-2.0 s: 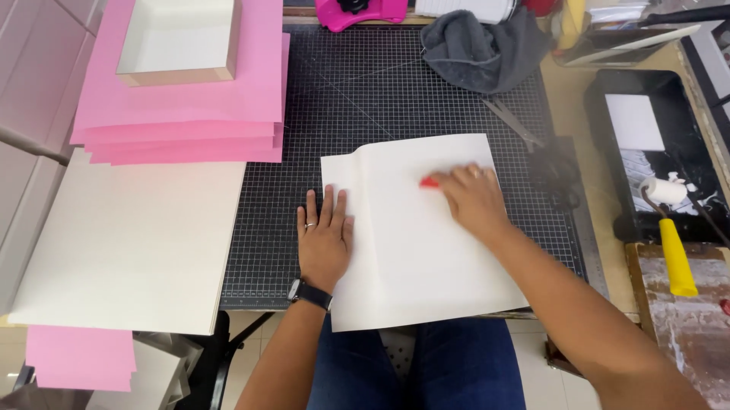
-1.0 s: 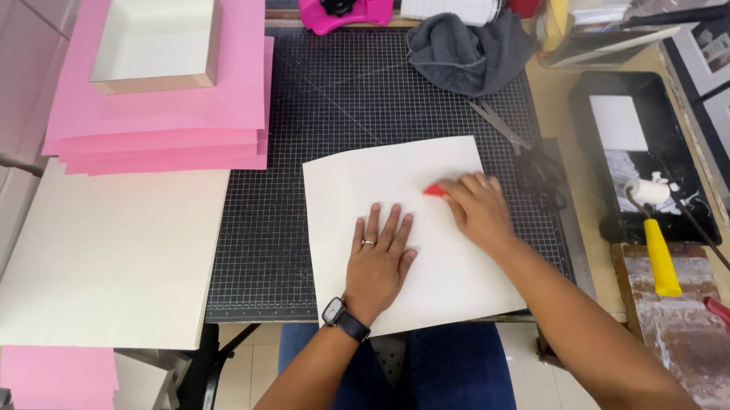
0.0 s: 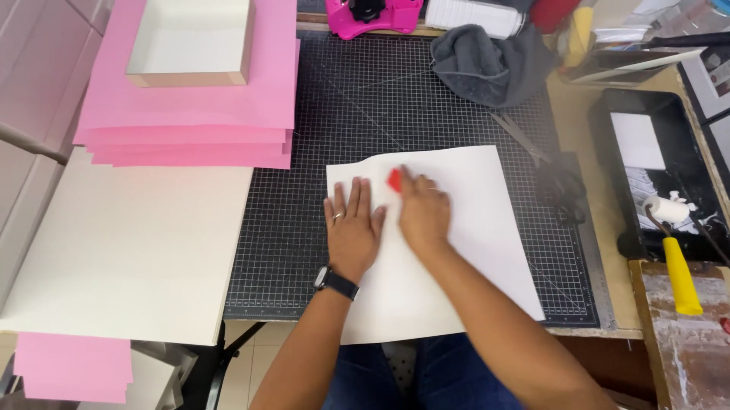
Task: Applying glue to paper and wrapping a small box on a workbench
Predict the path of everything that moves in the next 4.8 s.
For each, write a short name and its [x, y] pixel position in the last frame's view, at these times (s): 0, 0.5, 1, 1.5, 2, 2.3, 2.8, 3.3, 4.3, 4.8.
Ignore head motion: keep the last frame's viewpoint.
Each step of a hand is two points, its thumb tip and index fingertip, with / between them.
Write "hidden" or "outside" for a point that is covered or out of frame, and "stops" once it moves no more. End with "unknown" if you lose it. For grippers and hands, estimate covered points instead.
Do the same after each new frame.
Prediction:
red plastic squeegee: [396, 180] [383, 177] [383, 206] [383, 262] [372, 188] [399, 265] [471, 247] [452, 165] [383, 236] [401, 282]
left hand: [382, 208]/[365, 181] [365, 220]/[356, 195] [366, 220]/[357, 195] [365, 221]/[357, 194] [365, 221]/[357, 195] [364, 222]/[356, 195] [439, 249]/[430, 214] [443, 296]/[443, 250] [371, 265]/[360, 232] [370, 263]/[361, 231]
right hand: [405, 197]/[403, 170] [396, 191]/[390, 166] [397, 212]/[383, 199] [401, 265]/[382, 253] [385, 190]/[370, 179] [419, 270]/[400, 262] [484, 256]/[470, 245] [457, 170]/[452, 149] [397, 241]/[387, 235] [415, 282]/[404, 278]

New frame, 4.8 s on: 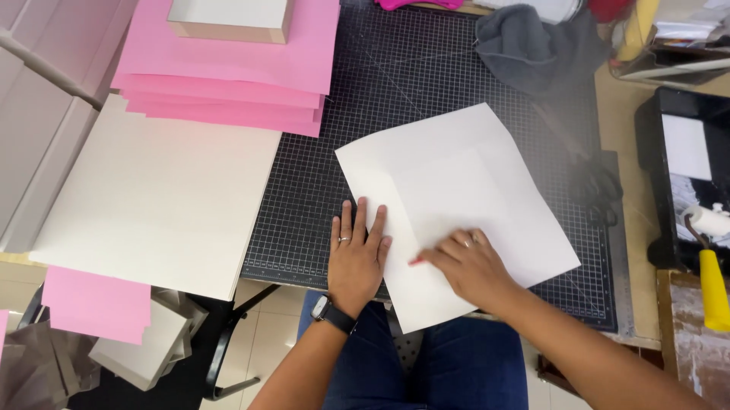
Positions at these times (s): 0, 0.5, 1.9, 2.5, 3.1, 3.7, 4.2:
red plastic squeegee: [417, 261] [431, 269] [420, 237] [414, 252] [416, 250] [454, 243] [445, 230]
left hand: [389, 239]/[383, 206] [387, 239]/[383, 207] [386, 237]/[383, 205] [386, 237]/[383, 207] [386, 237]/[382, 206] [384, 238]/[385, 207] [410, 291]/[430, 269]
right hand: [432, 263]/[421, 258] [447, 269]/[434, 264] [438, 238]/[424, 234] [433, 252]/[419, 249] [432, 252]/[420, 249] [467, 249]/[454, 240] [454, 235]/[445, 220]

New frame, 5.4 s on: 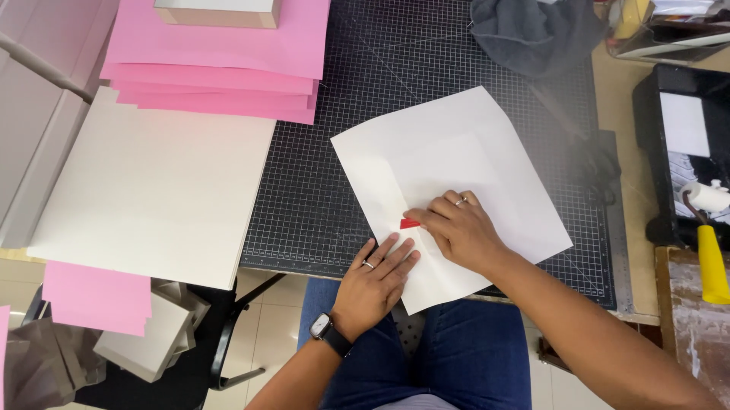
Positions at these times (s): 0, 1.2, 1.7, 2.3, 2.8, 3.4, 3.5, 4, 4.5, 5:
red plastic squeegee: [411, 223] [384, 167] [382, 160] [386, 159] [418, 136] [434, 187] [487, 162] [482, 203] [469, 215] [460, 217]
left hand: [404, 276]/[420, 253] [403, 278]/[418, 255] [403, 276]/[418, 254] [403, 277]/[418, 254] [403, 277]/[417, 255] [403, 278]/[418, 254] [402, 278]/[419, 255] [404, 278]/[418, 254] [482, 315]/[479, 286] [471, 320]/[473, 287]
right hand: [425, 222]/[407, 216] [398, 165]/[380, 166] [396, 155]/[379, 158] [403, 158]/[381, 157] [433, 151]/[426, 123] [452, 205]/[438, 177] [490, 178]/[500, 152] [486, 221]/[493, 192] [476, 233]/[474, 203] [475, 239]/[463, 208]

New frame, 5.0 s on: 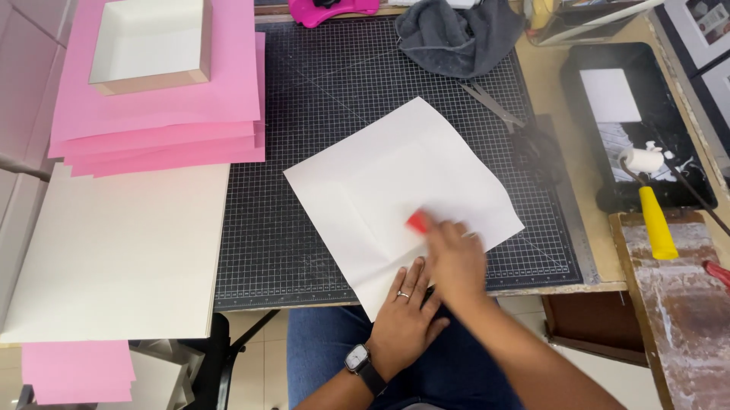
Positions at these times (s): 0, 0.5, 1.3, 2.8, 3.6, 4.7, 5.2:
white paper sheet glued to a shallow box: [399, 205] [399, 207] [400, 206] [402, 206] [404, 206] [401, 211] [389, 221]
red plastic squeegee: [419, 222] [451, 202] [420, 164] [379, 144] [368, 202] [546, 199] [528, 230]
left hand: [448, 320]/[444, 287] [447, 322]/[447, 279] [415, 273]/[398, 232] [356, 255]/[341, 225] [355, 257]/[348, 226] [350, 261]/[342, 232] [303, 313]/[305, 296]
right hand: [438, 240]/[419, 213] [460, 215]/[461, 189] [438, 170]/[429, 162] [410, 154]/[401, 129] [393, 213]/[386, 193] [543, 204]/[560, 180] [418, 216]/[420, 190]

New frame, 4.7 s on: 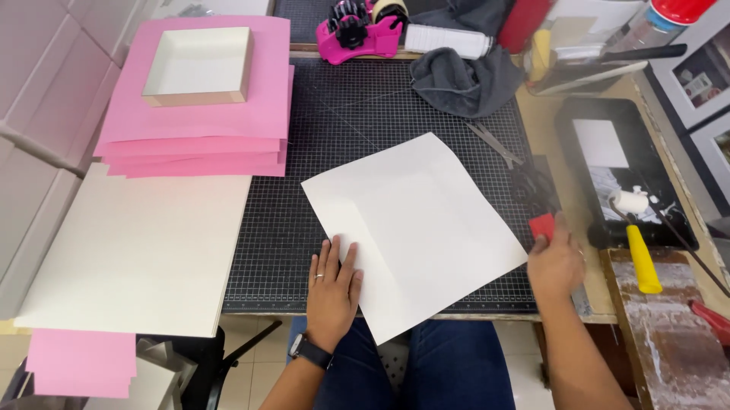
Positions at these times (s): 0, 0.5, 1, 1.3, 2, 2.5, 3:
white paper sheet glued to a shallow box: [409, 230] [397, 241] [373, 286] [303, 219] [198, 55] [187, 68] [187, 68]
red plastic squeegee: [543, 228] [526, 250] [526, 250] [526, 250] hidden hidden hidden
left hand: [358, 274]/[354, 246] [310, 321]/[311, 307] unknown
right hand: [540, 236]/[557, 215] [425, 237]/[428, 214] [428, 304]/[427, 282] [452, 256]/[457, 234] unknown

